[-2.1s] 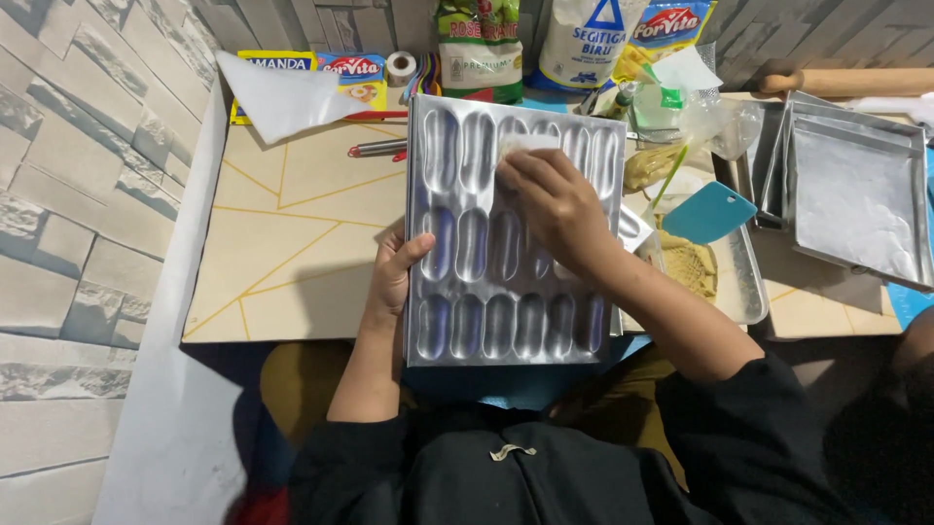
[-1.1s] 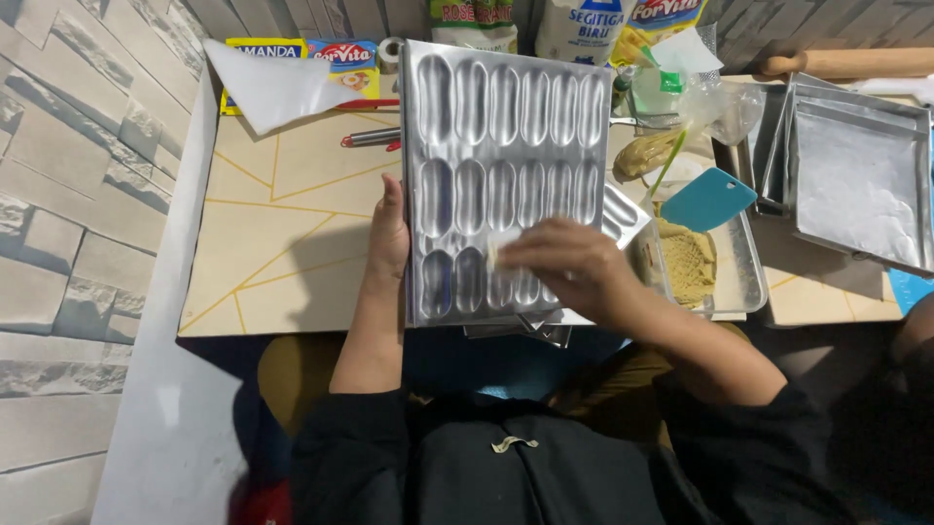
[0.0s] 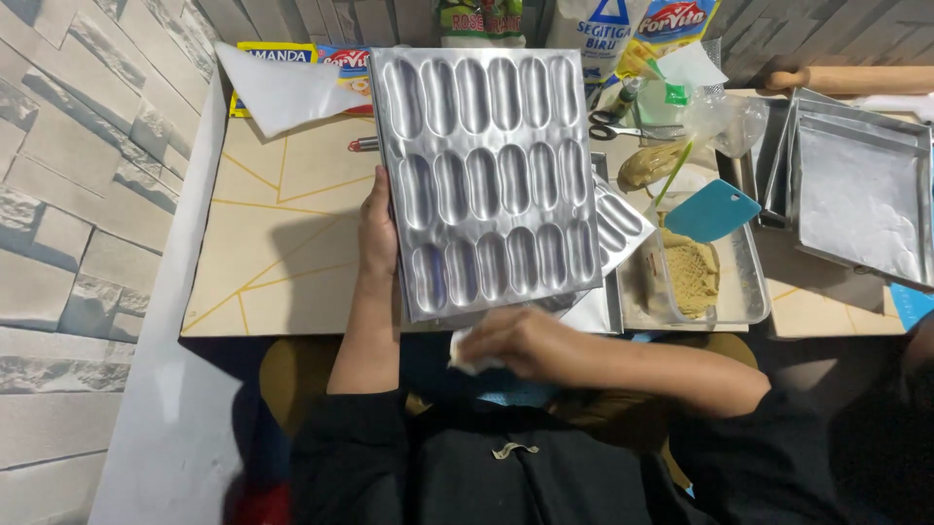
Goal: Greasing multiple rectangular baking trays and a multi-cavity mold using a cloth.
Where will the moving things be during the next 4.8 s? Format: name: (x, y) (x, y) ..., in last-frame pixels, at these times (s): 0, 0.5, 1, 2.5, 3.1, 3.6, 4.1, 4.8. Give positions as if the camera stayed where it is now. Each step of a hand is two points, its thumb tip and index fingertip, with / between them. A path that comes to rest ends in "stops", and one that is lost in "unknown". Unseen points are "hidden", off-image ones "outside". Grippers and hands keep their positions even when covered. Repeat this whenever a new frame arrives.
white greasing cloth: (467, 351) (524, 121) (523, 302) (613, 216) (565, 163) (583, 276) (585, 263) (600, 264)
multi-cavity metal mold: (487, 181) (497, 202) (460, 144) (458, 196) (469, 214) (312, 176) (299, 252) (290, 241)
left hand: (379, 164)/(411, 188) (386, 187)/(416, 202) (345, 155)/(381, 167) (337, 198)/(370, 206) (349, 202)/(378, 209) (278, 198)/(308, 200) (208, 228)/(240, 232) (225, 234)/(218, 232)
right hand: (475, 363)/(458, 365) (531, 149)/(509, 148) (544, 308)/(519, 311) (620, 218)/(607, 215) (572, 176)/(557, 174) (592, 278)/(575, 274) (595, 270)/(586, 261) (622, 264)/(614, 252)

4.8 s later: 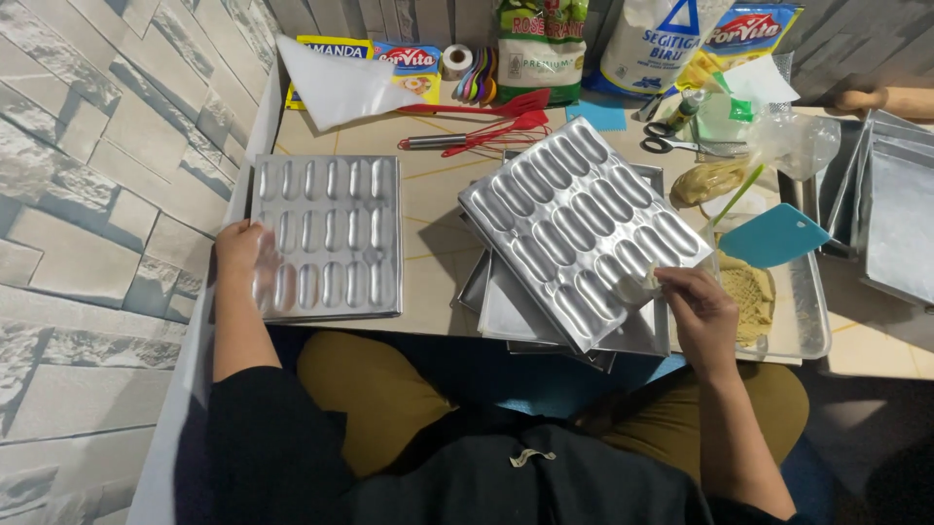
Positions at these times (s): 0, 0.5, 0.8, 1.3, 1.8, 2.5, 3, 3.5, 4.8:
white greasing cloth: (641, 283) (659, 271) (683, 261) (679, 245) (683, 261) (684, 270) (681, 274) (671, 279) (645, 293)
multi-cavity metal mold: (585, 230) (585, 230) (585, 230) (568, 228) (500, 186) (328, 224) (339, 207) (339, 217) hidden
rectangular metal baking tray: (518, 309) (518, 309) (518, 309) (518, 309) (518, 309) (518, 309) (518, 309) (518, 309) (337, 207)
left hand: (266, 223)/(259, 219) (259, 207)/(254, 202) (362, 181)/(356, 170) (528, 286)/(497, 273) (432, 239)/(413, 216) (268, 259)/(238, 250) (284, 235)/(272, 223) (295, 251)/(258, 247) (256, 249)/(247, 237)
right hand: (664, 285)/(658, 272) (682, 277)/(680, 265) (700, 262)/(704, 252) (692, 240)/(691, 232) (699, 262)/(699, 250) (698, 271)/(701, 259) (695, 276)/(696, 265) (684, 282)/(683, 272) (657, 293)/(653, 286)

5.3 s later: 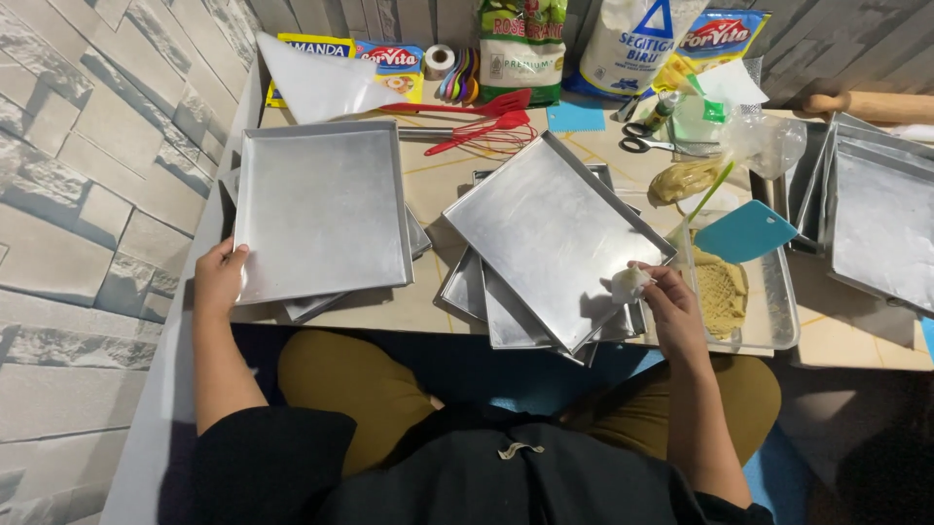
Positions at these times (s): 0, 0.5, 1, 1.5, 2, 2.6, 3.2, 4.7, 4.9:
white greasing cloth: (629, 283) (640, 235) (613, 239) (644, 259) (647, 297) (649, 299) (635, 290) (632, 297) (627, 296)
rectangular metal baking tray: (323, 211) (380, 146) (380, 146) (380, 146) (380, 146) (380, 146) (380, 146) hidden hidden
rectangular metal baking tray: (559, 238) (559, 238) (550, 242) (363, 198) (320, 210) (307, 210) (412, 239) stops
rectangular metal baking tray: (512, 321) (512, 321) (512, 321) (512, 321) (512, 321) (512, 321) (552, 260) (309, 203) (311, 202)
left hand: (248, 244)/(239, 235) (424, 277)/(415, 258) (521, 297)/(509, 263) (304, 257)/(293, 227) (267, 256)/(260, 227) (241, 261)/(224, 233) (477, 284)/(469, 273) (225, 217)/(224, 195) (233, 218)/(226, 195)
right hand: (639, 283)/(637, 275) (641, 238)/(642, 231) (624, 238)/(624, 233) (654, 260)/(653, 252) (662, 297)/(658, 285) (658, 298)/(657, 288) (640, 293)/(636, 286) (647, 293)/(648, 292) (640, 289)/(636, 287)

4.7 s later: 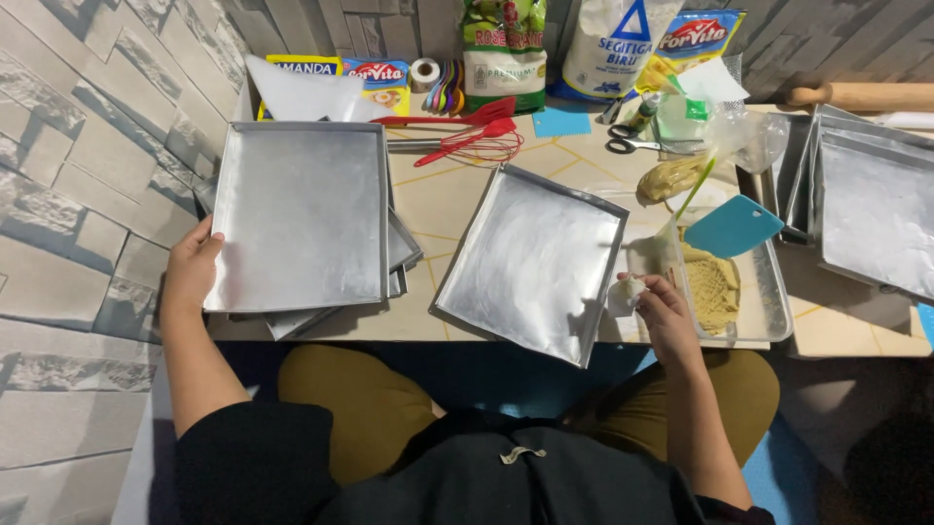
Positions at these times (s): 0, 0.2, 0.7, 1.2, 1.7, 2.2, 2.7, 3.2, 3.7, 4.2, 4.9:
white greasing cloth: (625, 295) (619, 294) (609, 285) (595, 261) (560, 267) (553, 271) (545, 262) (539, 266) (546, 261) (546, 268) (588, 207)
left hand: (218, 234)/(216, 213) (225, 235)/(218, 213) (352, 240)/(364, 220) (466, 260)/(464, 242) (560, 274)/(554, 282) (538, 259)/(542, 262) (536, 270)/(536, 249) (528, 262)/(527, 249) (539, 234)/(544, 240) (537, 262)/(536, 260) (477, 239)/(473, 231)
right hand: (640, 290)/(640, 289) (632, 287)/(628, 285) (616, 280)/(621, 273) (601, 264)/(607, 252) (561, 270)/(569, 264) (573, 262)/(579, 256) (579, 254)/(568, 243) (558, 274)/(555, 258) (568, 259)/(566, 258) (557, 268)/(565, 262) (586, 219)/(589, 217)

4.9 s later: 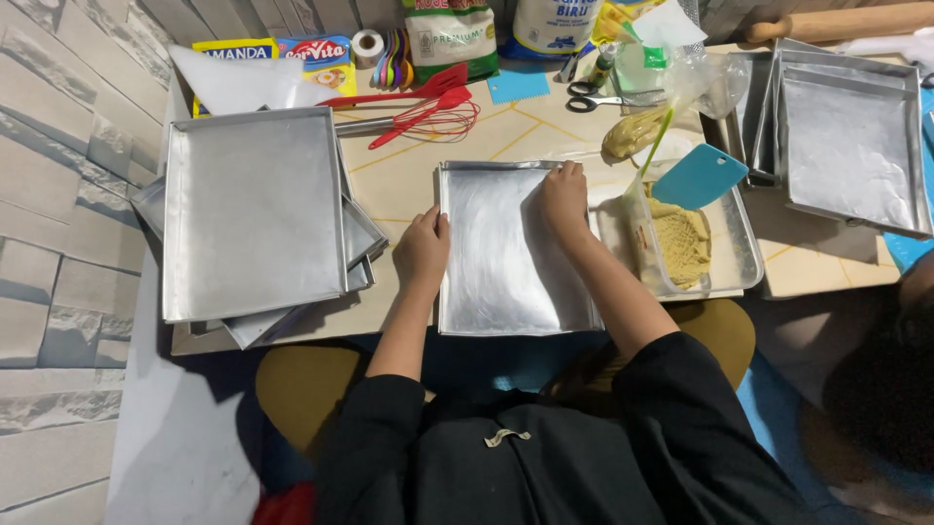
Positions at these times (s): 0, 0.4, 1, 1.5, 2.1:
white greasing cloth: (556, 171) (463, 179) (476, 311) (517, 167) (554, 248)
rectangular metal baking tray: (515, 246) (515, 245) (518, 244) (517, 242) (501, 218)
left hand: (444, 218)/(439, 210) (443, 220)/(440, 208) (444, 220)/(442, 207) (444, 222)/(437, 207) (430, 208)/(424, 195)
right hand: (556, 184)/(558, 182) (466, 197)/(457, 180) (488, 313)/(483, 314) (520, 180)/(520, 177) (565, 244)/(567, 245)

